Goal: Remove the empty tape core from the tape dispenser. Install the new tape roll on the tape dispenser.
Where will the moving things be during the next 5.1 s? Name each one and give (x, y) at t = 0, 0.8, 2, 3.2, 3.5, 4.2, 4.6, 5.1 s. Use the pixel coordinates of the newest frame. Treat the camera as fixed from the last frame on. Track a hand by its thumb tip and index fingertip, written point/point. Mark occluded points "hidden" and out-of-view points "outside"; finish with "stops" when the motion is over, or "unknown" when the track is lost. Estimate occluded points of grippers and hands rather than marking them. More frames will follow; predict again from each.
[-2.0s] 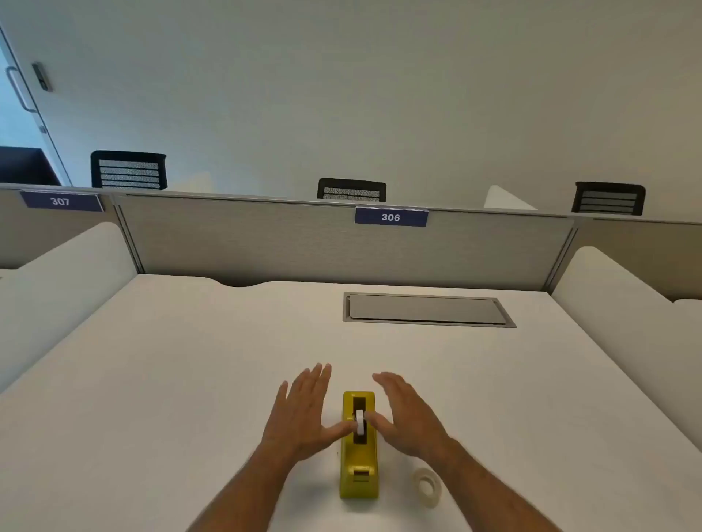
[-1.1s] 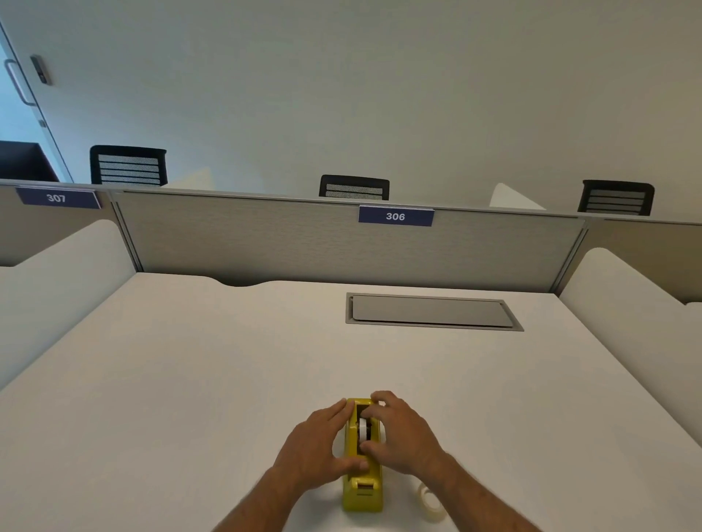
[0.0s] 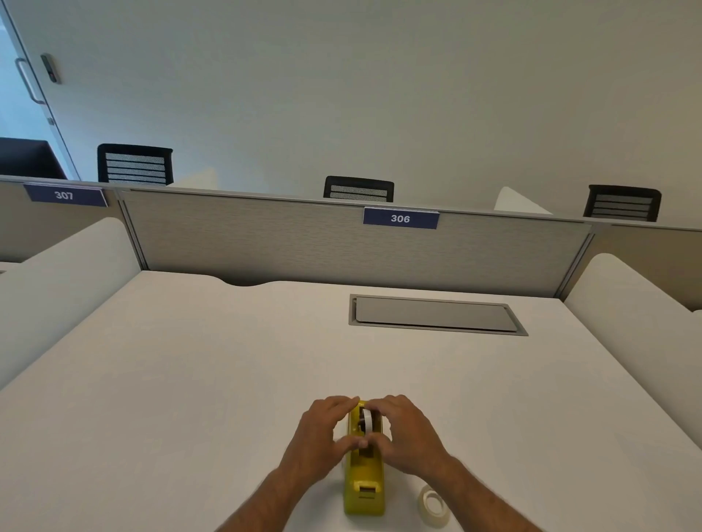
empty white tape core: (367, 421) (366, 405) (372, 400) (378, 406) (378, 408) (420, 442) (420, 449) (421, 452)
roll of clear tape: (433, 506) (433, 506) (433, 506) (433, 506) (433, 506) (433, 506) (433, 506) (427, 492)
black dispenser spindle: (363, 422) (362, 408) (373, 403) (371, 403) (369, 403) (362, 407) (364, 412) (367, 414)
left hand: (369, 438)/(360, 396) (358, 410)/(361, 391) (372, 404)/(372, 388) (369, 402)/(372, 391) (375, 414)/(372, 389) (369, 414)/(363, 395) (368, 419)/(364, 398) (370, 422)/(367, 403)
right hand: (362, 430)/(362, 401) (375, 416)/(371, 395) (368, 409)/(368, 390) (378, 404)/(375, 393) (377, 404)/(374, 393) (431, 440)/(427, 437) (426, 445)/(429, 443) (412, 497)/(427, 474)

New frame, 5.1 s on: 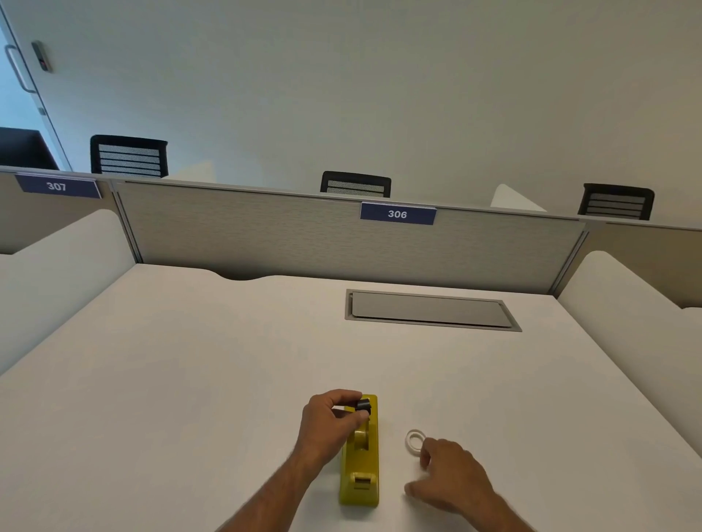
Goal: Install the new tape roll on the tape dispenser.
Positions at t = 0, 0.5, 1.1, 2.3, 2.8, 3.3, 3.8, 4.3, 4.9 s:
roll of clear tape: (422, 483) (415, 470) (397, 425) (385, 411) (380, 412) (379, 408) (371, 408) (367, 415) (358, 420)
black dispenser spindle: (363, 407) (363, 406) (370, 408) (380, 414) (379, 412) (378, 407) (368, 408) (362, 415) (355, 419)
left hand: (366, 415)/(363, 396) (366, 414)/(364, 394) (373, 413)/(373, 396) (388, 426)/(382, 407) (379, 416)/(379, 401) (377, 411)/(373, 390) (367, 413)/(367, 391) (358, 420)/(367, 400) (350, 421)/(351, 384)
right hand: (407, 488)/(421, 466) (404, 486)/(407, 457) (389, 423)/(390, 406) (379, 418)/(381, 400) (382, 409)/(377, 402) (384, 409)/(376, 399) (380, 413)/(366, 396) (374, 428)/(365, 405) (364, 430)/(361, 411)

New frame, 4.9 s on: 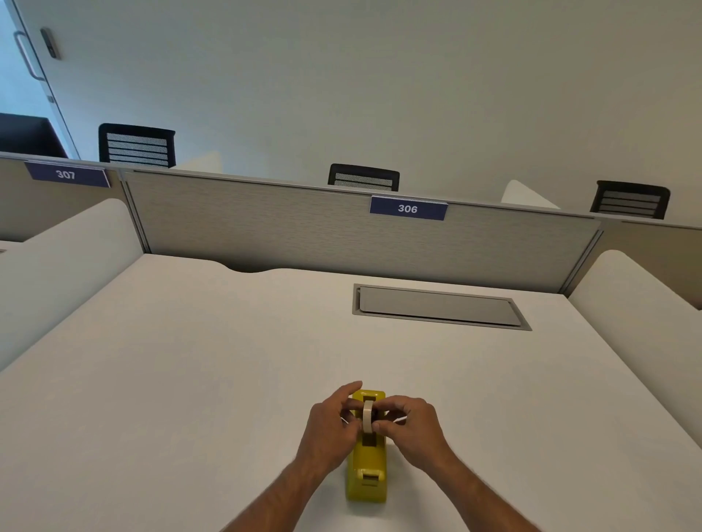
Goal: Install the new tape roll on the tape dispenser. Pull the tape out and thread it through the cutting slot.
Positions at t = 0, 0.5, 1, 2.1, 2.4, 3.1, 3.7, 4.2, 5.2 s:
left hand: (358, 417)/(360, 380) (363, 420)/(353, 369) (361, 418)/(353, 368) (365, 417)/(354, 369) (370, 415)/(358, 368) (368, 424)/(359, 371) (377, 443)/(359, 386) (373, 425)/(370, 397) (379, 441)/(371, 403)
right hand: (372, 427)/(370, 408) (374, 427)/(372, 403) (372, 424)/(374, 393) (375, 421)/(370, 397) (375, 418)/(369, 395) (379, 423)/(372, 393) (365, 430)/(365, 402) (366, 435)/(366, 409) (368, 422)/(364, 403)

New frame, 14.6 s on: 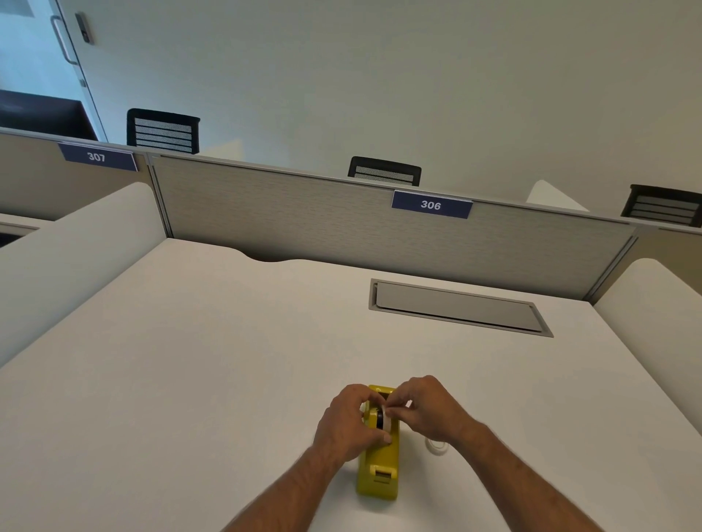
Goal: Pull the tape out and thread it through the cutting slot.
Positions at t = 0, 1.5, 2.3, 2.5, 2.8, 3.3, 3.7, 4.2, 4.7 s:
left hand: (396, 442)/(382, 401) (395, 440)/(382, 401) (384, 455)/(378, 384) (386, 456)/(378, 383) (386, 457)/(379, 383) (385, 459)/(378, 383) (385, 458)/(378, 382) (385, 460)/(377, 382) (381, 451)/(373, 385)
right hand: (385, 409)/(382, 405) (385, 388)/(390, 385) (384, 430)/(387, 429) (381, 439)/(385, 436) (376, 452)/(381, 445) (378, 469)/(381, 461) (376, 488)/(378, 467) outside/(386, 493) (397, 514)/(392, 486)

